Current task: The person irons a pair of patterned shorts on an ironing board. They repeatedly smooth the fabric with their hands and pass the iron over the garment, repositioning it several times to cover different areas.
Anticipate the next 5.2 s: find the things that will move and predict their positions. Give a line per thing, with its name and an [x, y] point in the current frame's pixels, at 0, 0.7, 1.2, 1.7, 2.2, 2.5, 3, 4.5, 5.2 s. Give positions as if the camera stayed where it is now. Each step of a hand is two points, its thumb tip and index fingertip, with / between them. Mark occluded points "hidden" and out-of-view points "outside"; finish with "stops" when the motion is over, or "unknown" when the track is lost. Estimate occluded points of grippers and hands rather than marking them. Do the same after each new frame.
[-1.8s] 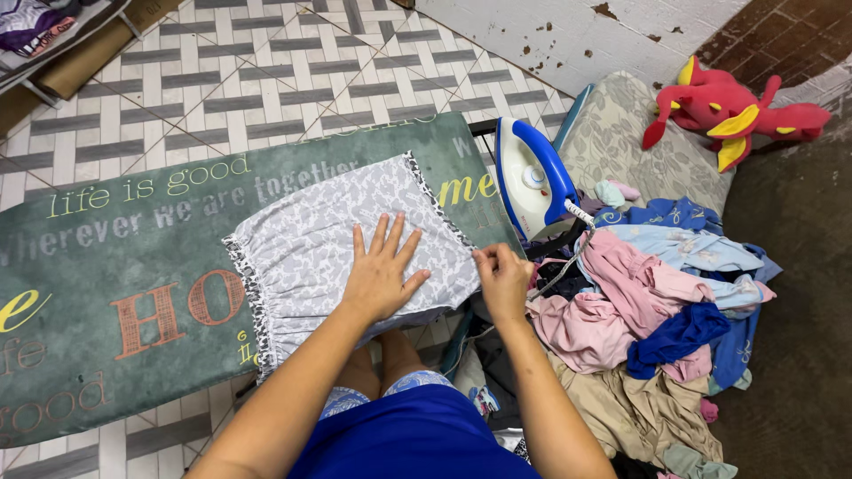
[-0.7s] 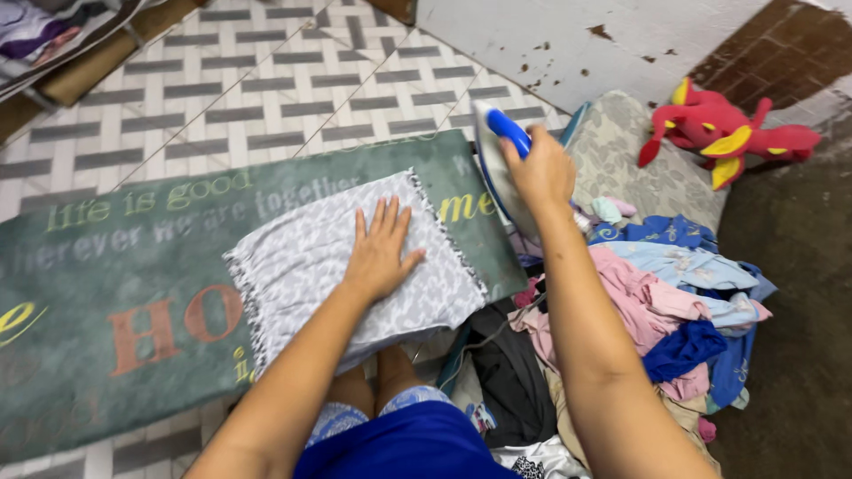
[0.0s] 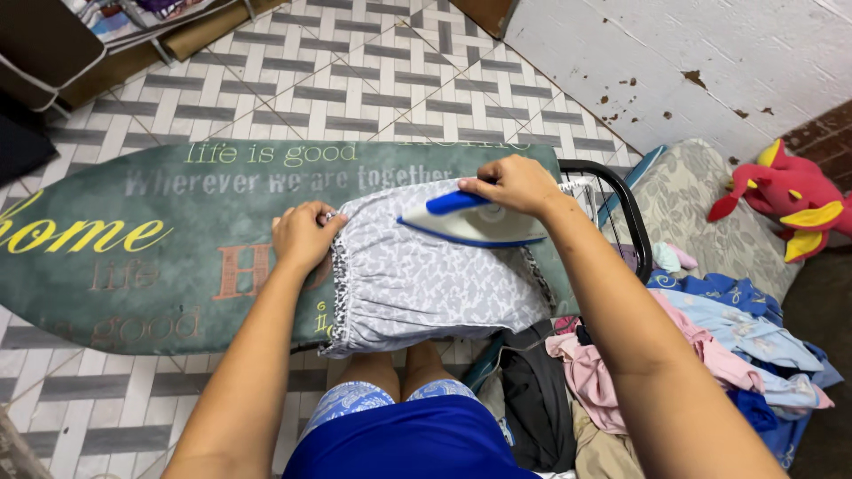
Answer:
blue and white iron: [477, 218] [446, 213] [433, 205] [420, 205] [410, 205] [453, 202] [502, 199] [477, 253] [457, 243]
left hand: [346, 218]/[330, 217] [337, 209]/[321, 210] [332, 206]/[321, 209] [332, 206]/[322, 209] [328, 206]/[322, 210] [327, 206]/[320, 211] [328, 206]/[321, 210] [341, 248]/[322, 249] [334, 241]/[323, 246]
right hand: [463, 187]/[488, 195] [436, 175]/[456, 185] [419, 161]/[441, 179] [406, 160]/[429, 180] [395, 164]/[422, 181] [437, 162]/[454, 172] [503, 155]/[511, 171] [467, 210]/[488, 224] [445, 200]/[466, 215]

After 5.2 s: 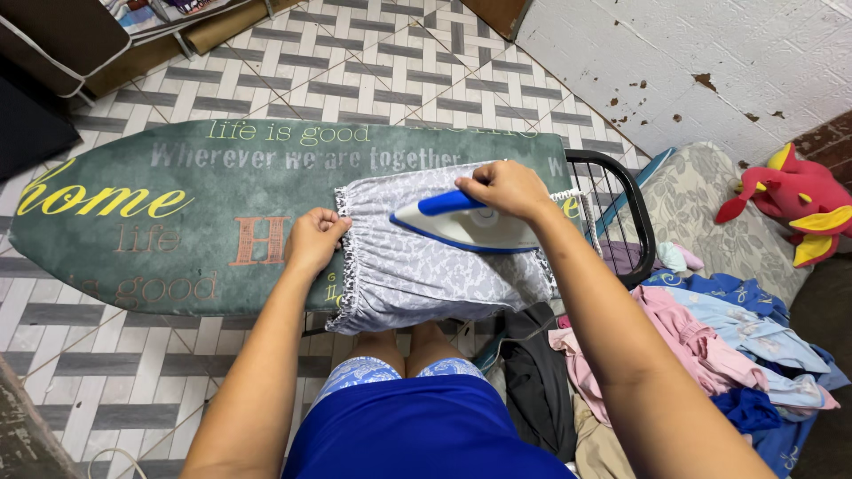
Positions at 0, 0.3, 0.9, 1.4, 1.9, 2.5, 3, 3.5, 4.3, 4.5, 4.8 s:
blue and white iron: [469, 222] [458, 224] [441, 214] [433, 224] [427, 217] [522, 224] [524, 207] [528, 219] [537, 242] [532, 247] [526, 234]
left hand: [350, 221]/[339, 225] [350, 222]/[339, 225] [349, 222]/[339, 225] [348, 222]/[338, 226] [347, 223]/[339, 226] [348, 222]/[339, 225] [347, 223]/[340, 226] [345, 222]/[338, 224] [343, 233]/[337, 232] stops
right hand: [459, 179]/[478, 195] [448, 185]/[467, 196] [428, 172]/[446, 189] [421, 181]/[442, 196] [415, 174]/[433, 190] [519, 183]/[526, 195] [525, 164]/[530, 182] [530, 182]/[535, 188] [545, 199]/[549, 211] [536, 210]/[541, 216] [530, 193]/[533, 208]

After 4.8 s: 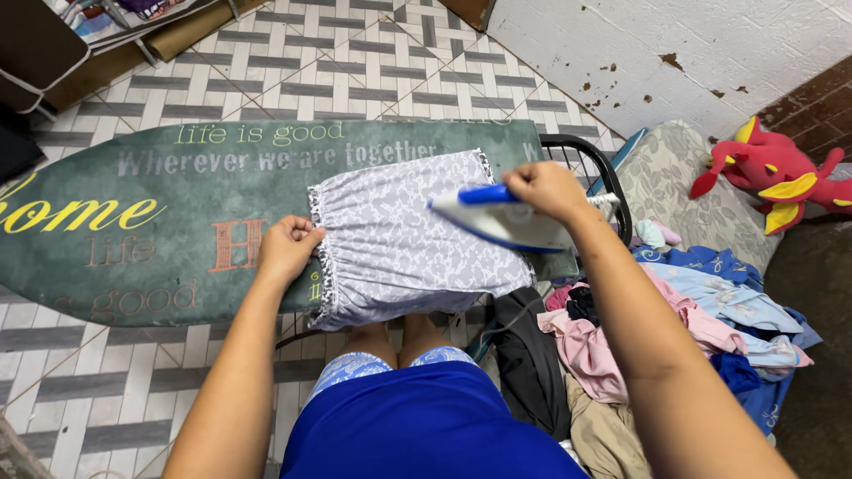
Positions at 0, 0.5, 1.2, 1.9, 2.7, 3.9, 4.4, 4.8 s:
blue and white iron: [506, 218] [533, 175] [448, 244] [441, 245] [424, 242] [436, 239] [480, 234] [453, 241]
left hand: [322, 232]/[313, 232] [329, 239]/[315, 229] [332, 240]/[312, 238] [334, 252]/[310, 238] [329, 258]/[325, 242] [328, 255]/[323, 234] [328, 255]/[322, 234] [333, 254]/[330, 240]
right hand: [507, 177]/[511, 192] [544, 130]/[550, 148] [440, 207]/[453, 215] [432, 207]/[451, 222] [415, 199]/[433, 213] [427, 199]/[439, 208] [477, 195]/[484, 202] [448, 199]/[459, 209]

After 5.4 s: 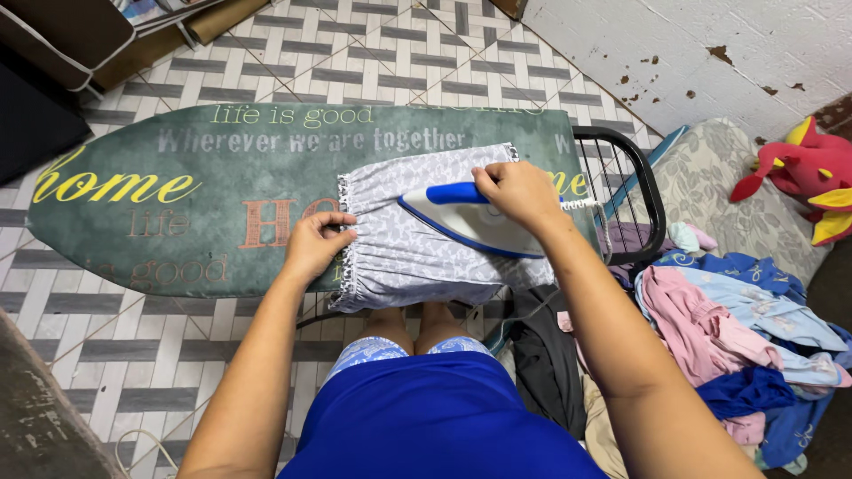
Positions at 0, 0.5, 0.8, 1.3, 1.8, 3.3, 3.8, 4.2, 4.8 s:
blue and white iron: [474, 220] [565, 214] [512, 251] [503, 239] [476, 226] [564, 205] [610, 179] [625, 176] [625, 176]
left hand: [353, 237]/[351, 222] [350, 237]/[349, 224] [354, 236]/[354, 227] [349, 230]/[352, 220] [356, 240]/[355, 221] [355, 241]/[352, 215] [353, 207]/[347, 187] [353, 204]/[346, 181] [350, 184]/[343, 159]
right hand: [473, 177]/[487, 196] [577, 171]/[585, 190] [517, 215]/[527, 223] [504, 198]/[516, 213] [475, 182]/[486, 197] [580, 162]/[581, 181] [619, 154]/[632, 164] [548, 171]/[562, 159] [506, 151]/[516, 149]

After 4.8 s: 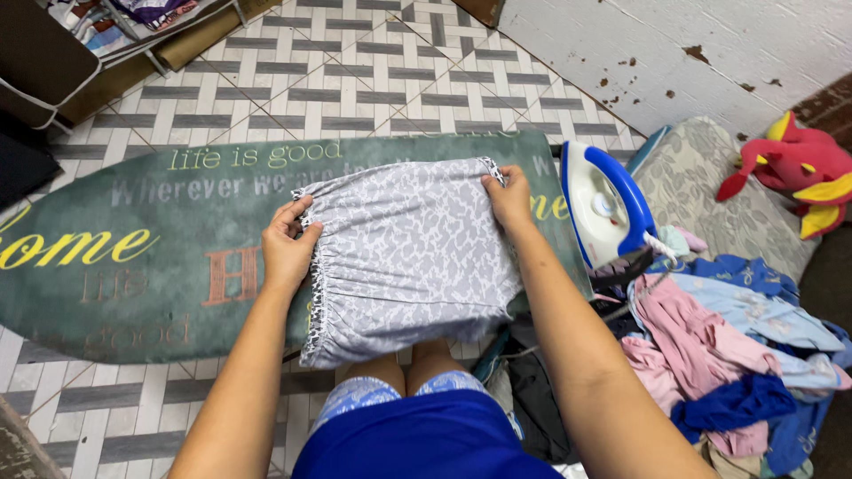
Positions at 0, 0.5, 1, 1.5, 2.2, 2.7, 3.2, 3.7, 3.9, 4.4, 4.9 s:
grey and white patterned shorts: [410, 259] [399, 233] [399, 239] [400, 239] [395, 244] [394, 243] [391, 240] [394, 242] stops
blue and white iron: [604, 204] [604, 204] [604, 204] [604, 204] [601, 199] [575, 169] [469, 214] [460, 232] [448, 218] [430, 236] [411, 221]
left hand: [320, 226]/[311, 200] [313, 178]/[298, 149] [326, 211]/[284, 174] [324, 234]/[318, 216] [325, 237]/[316, 217] [318, 229]/[286, 208] [309, 223]/[301, 234] [315, 224]/[309, 236] [317, 226]/[310, 237] [314, 228]/[310, 239] [311, 227]/[304, 233]
right hand: [483, 175]/[493, 172] [479, 127]/[478, 121] [442, 208]/[450, 176] [501, 222]/[516, 214] [584, 187]/[603, 169] [567, 138]/[591, 142] [443, 183]/[472, 186] [435, 201]/[462, 206] [425, 180]/[455, 190] [404, 204]/[434, 207] [380, 187]/[411, 191]

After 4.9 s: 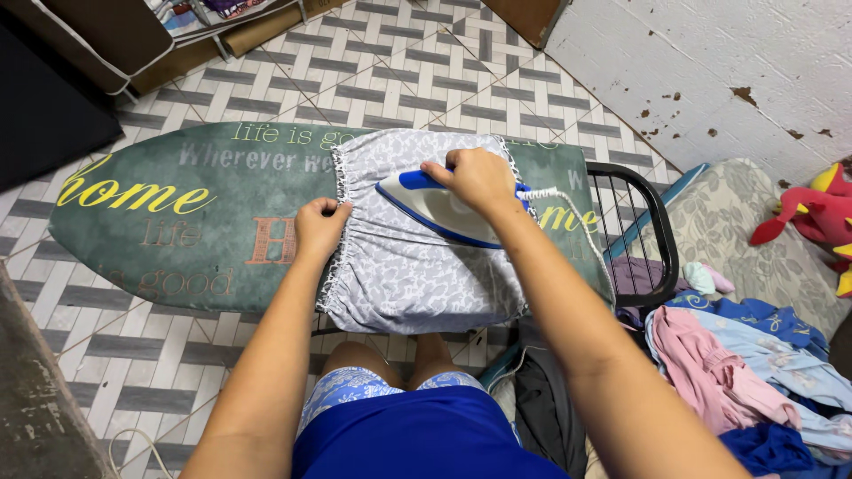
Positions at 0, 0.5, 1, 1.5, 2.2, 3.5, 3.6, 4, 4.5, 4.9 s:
blue and white iron: [449, 208] [446, 217] [435, 208] [425, 202] [427, 211] [534, 235] [523, 246] [561, 242] [566, 224] [501, 242]
right hand: [422, 173]/[449, 182] [421, 182]/[449, 192] [409, 168]/[437, 179] [403, 165]/[431, 175] [401, 177]/[429, 184] [527, 199]/[541, 205] [514, 218]/[532, 218] [550, 208]/[572, 219] [560, 184]/[578, 195] [487, 218]/[509, 217]

